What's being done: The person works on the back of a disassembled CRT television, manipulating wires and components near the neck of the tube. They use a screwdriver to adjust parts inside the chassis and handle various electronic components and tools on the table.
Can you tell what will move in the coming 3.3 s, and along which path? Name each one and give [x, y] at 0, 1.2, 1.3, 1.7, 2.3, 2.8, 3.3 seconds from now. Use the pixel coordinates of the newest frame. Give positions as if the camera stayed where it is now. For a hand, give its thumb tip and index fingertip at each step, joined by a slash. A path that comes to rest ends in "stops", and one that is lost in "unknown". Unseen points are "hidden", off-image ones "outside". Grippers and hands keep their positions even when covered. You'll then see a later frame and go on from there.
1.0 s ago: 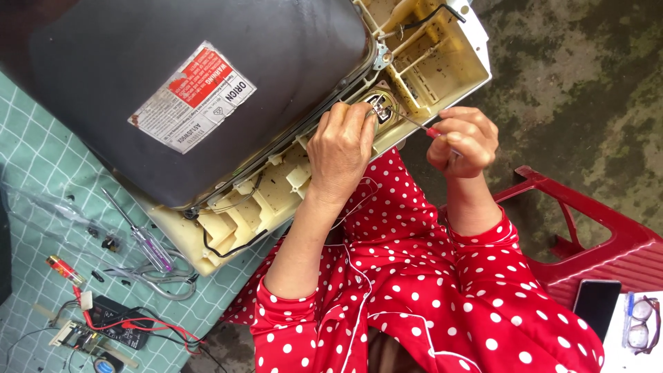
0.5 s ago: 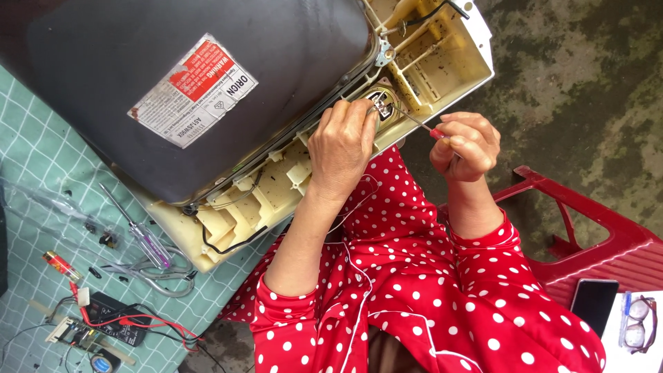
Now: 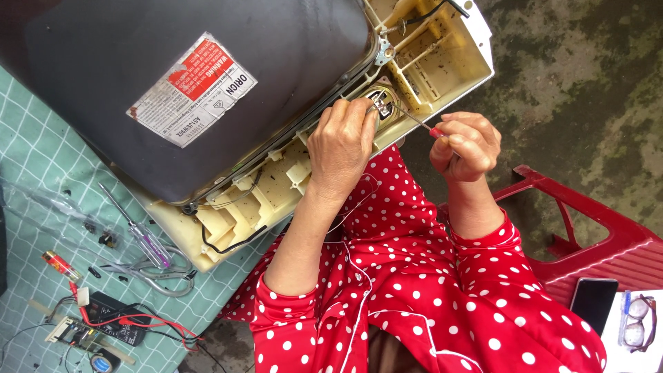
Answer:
small screwdriver with red and purple handle: [434, 132] [433, 125] [431, 125] [420, 120] [418, 92] [414, 89] [412, 88]
right hand: [436, 142]/[451, 141] [439, 131]/[453, 126] [436, 130]/[450, 127] [419, 123]/[430, 121] [405, 99]/[414, 89] [406, 91]/[409, 61] [394, 98]/[404, 65]

